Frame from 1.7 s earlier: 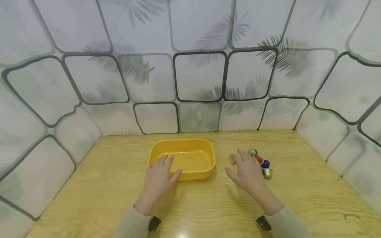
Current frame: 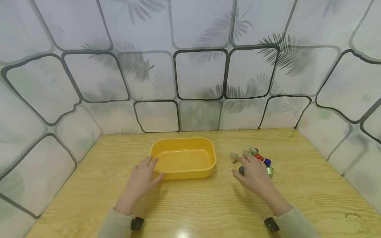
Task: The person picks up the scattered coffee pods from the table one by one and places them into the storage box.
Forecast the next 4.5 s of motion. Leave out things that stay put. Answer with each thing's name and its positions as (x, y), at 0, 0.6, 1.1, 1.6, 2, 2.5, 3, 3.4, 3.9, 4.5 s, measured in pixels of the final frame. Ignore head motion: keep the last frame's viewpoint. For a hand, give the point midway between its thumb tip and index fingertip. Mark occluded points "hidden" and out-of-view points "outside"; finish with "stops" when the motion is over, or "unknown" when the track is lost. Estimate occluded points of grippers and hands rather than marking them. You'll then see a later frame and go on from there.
left hand: (161, 166) (164, 174) stops
right hand: (235, 165) (233, 165) (232, 163) (233, 165) (236, 168) (246, 169) (249, 171) (249, 173) (250, 175) (250, 177)

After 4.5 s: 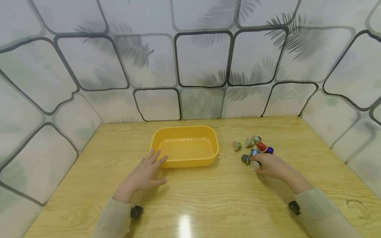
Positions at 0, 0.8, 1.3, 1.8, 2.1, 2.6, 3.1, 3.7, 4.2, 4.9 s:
black coffee pod with silver lid: (255, 165) (256, 166) (258, 168) (258, 166) (258, 163) (255, 157) (246, 154) (228, 149) (208, 145) (190, 144)
right hand: (253, 165) (254, 166) (255, 167) (255, 166) (254, 163) (252, 157) (243, 154) (225, 149) (205, 146) (187, 146)

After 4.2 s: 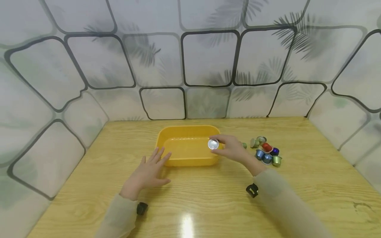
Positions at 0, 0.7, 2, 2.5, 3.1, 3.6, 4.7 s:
black coffee pod with silver lid: (213, 144) (194, 142) (170, 144) (172, 146) (171, 150) stops
right hand: (210, 145) (191, 145) (169, 145) (171, 147) (170, 152) stops

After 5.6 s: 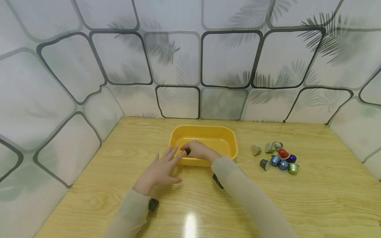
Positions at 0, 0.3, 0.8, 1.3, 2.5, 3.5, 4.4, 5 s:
right hand: (182, 154) (182, 154) (181, 151) (183, 146) (200, 141) (222, 140) (244, 144) (253, 144)

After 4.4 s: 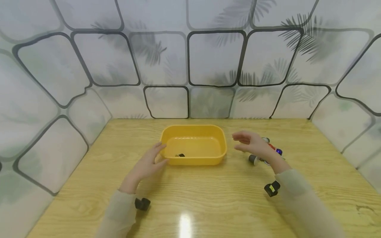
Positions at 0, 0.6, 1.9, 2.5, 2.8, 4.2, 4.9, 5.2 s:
left hand: (167, 152) (156, 142) (160, 146) stops
right hand: (233, 141) (241, 140) (251, 149) (252, 156) (252, 158) (249, 162) (251, 155) (250, 154)

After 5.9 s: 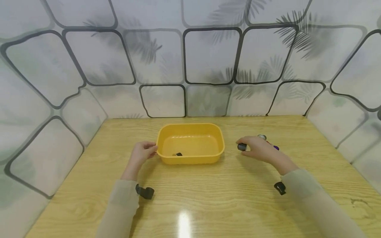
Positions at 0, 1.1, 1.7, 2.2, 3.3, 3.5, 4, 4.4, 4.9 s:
dark gray coffee pod: (242, 147) (211, 141) (191, 144) (178, 144) (170, 144) (170, 145) (169, 149) stops
right hand: (239, 148) (207, 143) (188, 147) (176, 148) (169, 146) (169, 147) (168, 151) stops

